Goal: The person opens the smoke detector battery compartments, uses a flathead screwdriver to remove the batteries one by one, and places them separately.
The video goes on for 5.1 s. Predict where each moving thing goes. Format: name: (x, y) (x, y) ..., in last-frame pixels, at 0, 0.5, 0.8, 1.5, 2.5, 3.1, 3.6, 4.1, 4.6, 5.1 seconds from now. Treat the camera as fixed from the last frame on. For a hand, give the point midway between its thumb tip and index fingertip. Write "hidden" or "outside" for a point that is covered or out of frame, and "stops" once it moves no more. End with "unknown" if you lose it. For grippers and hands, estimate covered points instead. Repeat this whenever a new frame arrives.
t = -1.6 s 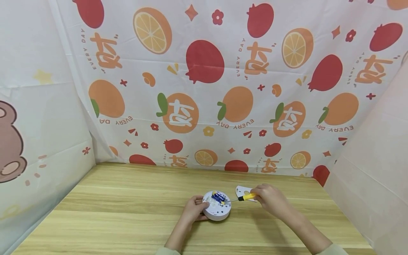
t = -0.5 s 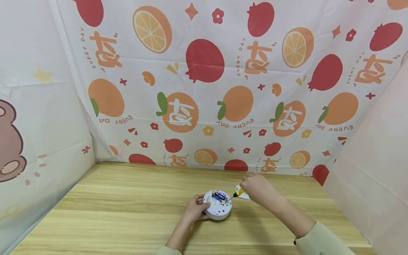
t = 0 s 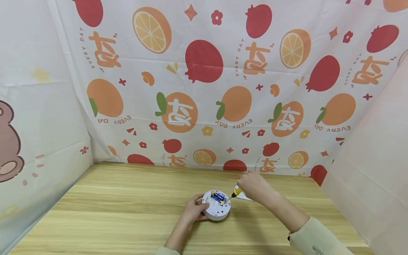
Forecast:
yellow-handled screwdriver: (237, 193) (241, 196) (244, 199) (246, 206) (245, 207) (245, 209) (246, 208) (249, 206) (254, 202) (262, 195)
right hand: (234, 188) (239, 195) (240, 200) (241, 208) (240, 210) (238, 213) (240, 212) (243, 211) (248, 206) (257, 200)

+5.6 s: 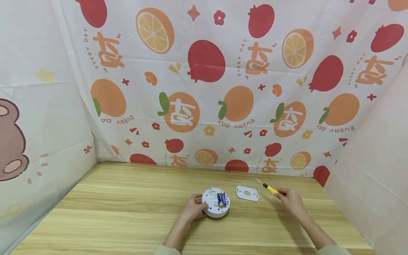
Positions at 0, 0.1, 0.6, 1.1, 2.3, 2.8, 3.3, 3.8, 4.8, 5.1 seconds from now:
yellow-handled screwdriver: (271, 189) (272, 188) (277, 187) (282, 190) (283, 194) stops
blue and yellow battery: (224, 198) (224, 198) (224, 199) (224, 198) (224, 199) (224, 203) (223, 205) stops
right hand: (265, 194) (266, 193) (272, 193) (277, 195) (278, 200) (277, 197) (263, 192) (240, 194) (215, 206) (215, 207)

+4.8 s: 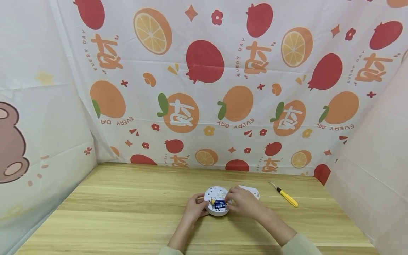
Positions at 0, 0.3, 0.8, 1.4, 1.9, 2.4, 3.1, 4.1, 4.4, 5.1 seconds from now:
blue and yellow battery: (221, 206) (221, 206) (221, 205) (225, 204) (230, 201) (237, 201) (246, 200) (258, 201) (261, 200) (267, 200)
right hand: (215, 206) (215, 207) (215, 206) (219, 205) (224, 204) (231, 203) (239, 203) (252, 204) (256, 203) (262, 203)

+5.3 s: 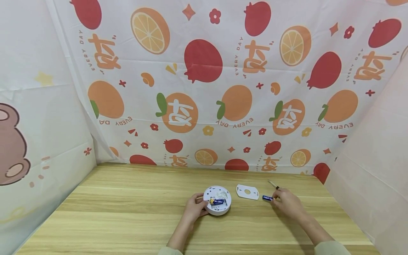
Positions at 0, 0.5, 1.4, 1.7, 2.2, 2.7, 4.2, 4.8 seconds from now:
right hand: (263, 202) (263, 201) (263, 202) (263, 200) (258, 197) (241, 196) (211, 204) (209, 203)

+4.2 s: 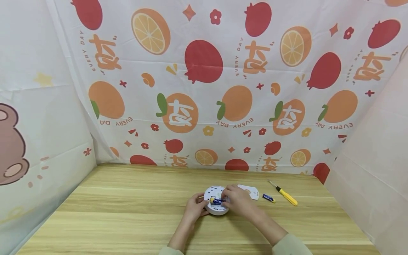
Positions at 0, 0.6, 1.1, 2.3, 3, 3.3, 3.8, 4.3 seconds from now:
blue and yellow battery: (217, 201) (217, 201) (217, 201) (227, 197) (238, 197) (242, 198) (250, 197) (257, 198)
right hand: (211, 204) (210, 203) (210, 202) (221, 200) (232, 200) (236, 200) (244, 200) (252, 202)

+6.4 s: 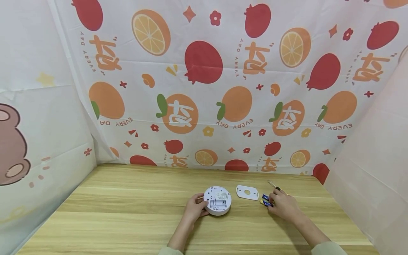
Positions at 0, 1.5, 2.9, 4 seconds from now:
white plastic cover plate: (247, 192) (247, 192) (250, 192) (237, 187)
right hand: (261, 207) (235, 194) (238, 194) (226, 190)

